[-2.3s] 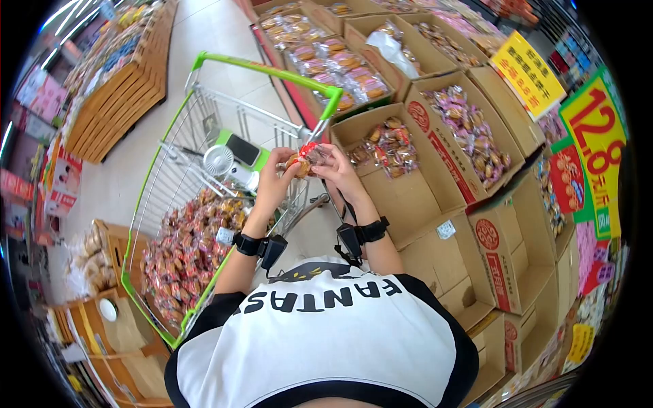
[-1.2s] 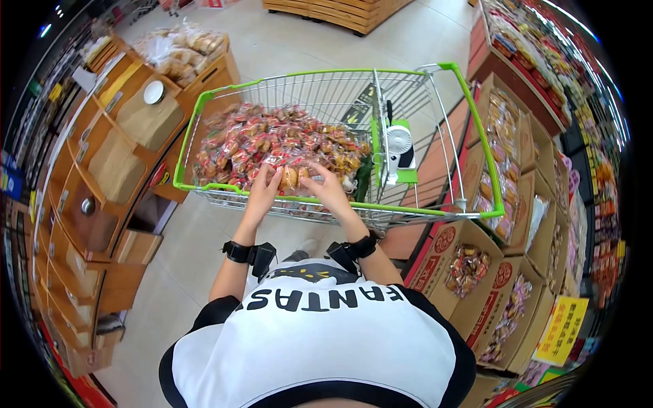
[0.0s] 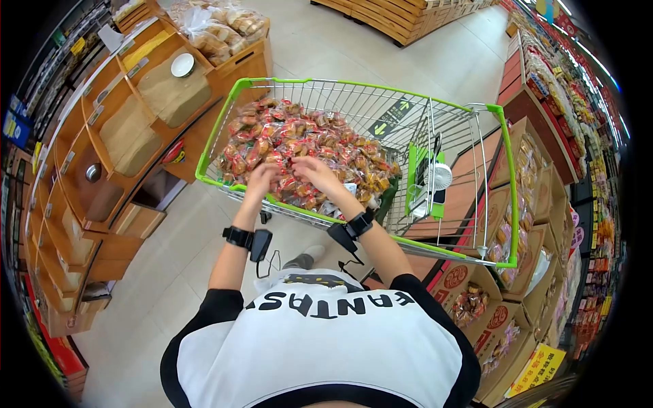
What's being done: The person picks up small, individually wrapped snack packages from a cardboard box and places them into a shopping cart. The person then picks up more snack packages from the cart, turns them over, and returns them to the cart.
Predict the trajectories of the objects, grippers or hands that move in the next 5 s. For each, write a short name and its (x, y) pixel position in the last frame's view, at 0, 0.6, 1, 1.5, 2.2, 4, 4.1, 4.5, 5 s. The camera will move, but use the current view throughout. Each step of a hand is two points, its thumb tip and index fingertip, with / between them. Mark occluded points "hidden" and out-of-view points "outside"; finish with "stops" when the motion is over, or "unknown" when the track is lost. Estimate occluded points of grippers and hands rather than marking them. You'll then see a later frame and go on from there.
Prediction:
left hand: (273, 168)/(277, 164) (340, 197)/(344, 196) (390, 219)/(392, 221) (433, 242)/(429, 247) (482, 295)/(476, 300) (486, 310)/(488, 302) (487, 310)/(488, 303) (488, 311)/(487, 305) (485, 306)/(485, 304)
right hand: (297, 166)/(294, 157) (352, 200)/(345, 193) (403, 221)/(398, 213) (443, 252)/(440, 244) (493, 310)/(493, 302) (461, 338)/(461, 334) stops

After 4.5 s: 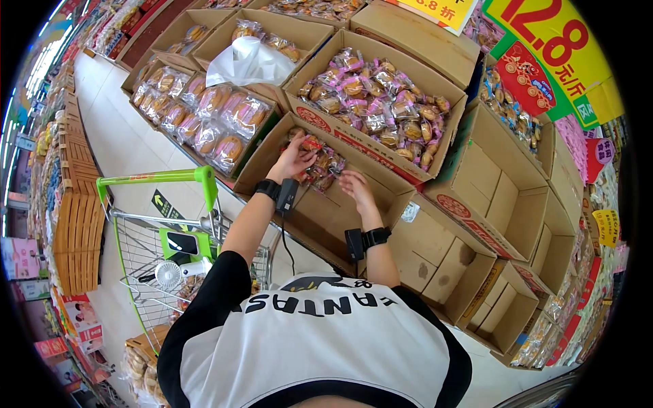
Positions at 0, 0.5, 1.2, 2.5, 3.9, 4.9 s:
red-trimmed clear snack packet: (309, 145) (306, 150) (322, 214) (276, 211) (206, 280) (207, 371)
red-trimmed clear snack packet: hidden hidden (328, 189) (315, 172) (220, 255) (203, 367)
left hand: (305, 136)/(303, 130) (299, 142)/(300, 135) (315, 205)/(323, 196) (270, 221)/(273, 189) (203, 288)/(192, 268) (205, 376)/(196, 368)
right hand: (349, 173)/(344, 170) (349, 173)/(343, 170) (331, 173)/(324, 174) (326, 183)/(323, 148) (228, 252)/(218, 240) (202, 370)/(196, 363)

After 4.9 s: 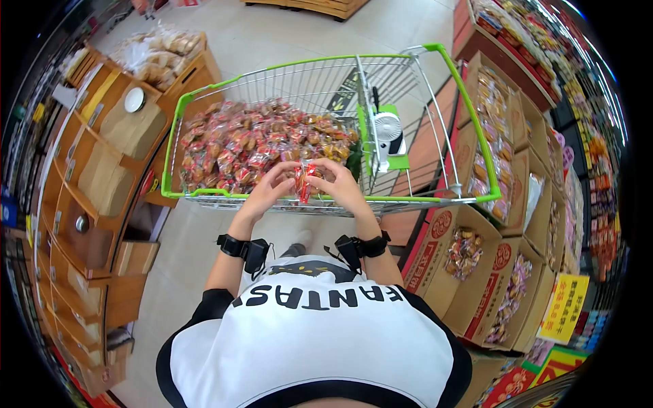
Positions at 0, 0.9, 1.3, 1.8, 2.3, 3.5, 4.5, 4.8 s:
red-trimmed clear snack packet: (297, 181) (181, 170) hidden hidden hidden hidden hidden hidden
red-trimmed clear snack packet: (312, 178) (203, 143) hidden hidden hidden hidden hidden hidden
left hand: (296, 180)/(299, 163) (179, 159)/(174, 155) (221, 171)/(225, 165) (302, 164)/(308, 164) (389, 209)/(392, 210) (419, 235)/(422, 238) (409, 254)/(425, 252) (408, 239)/(420, 232)
right hand: (308, 178)/(309, 165) (208, 152)/(215, 126) (240, 177)/(235, 169) (314, 180)/(309, 171) (427, 213)/(423, 202) (515, 250)/(515, 245) (560, 262)/(564, 250) (562, 263)/(562, 256)

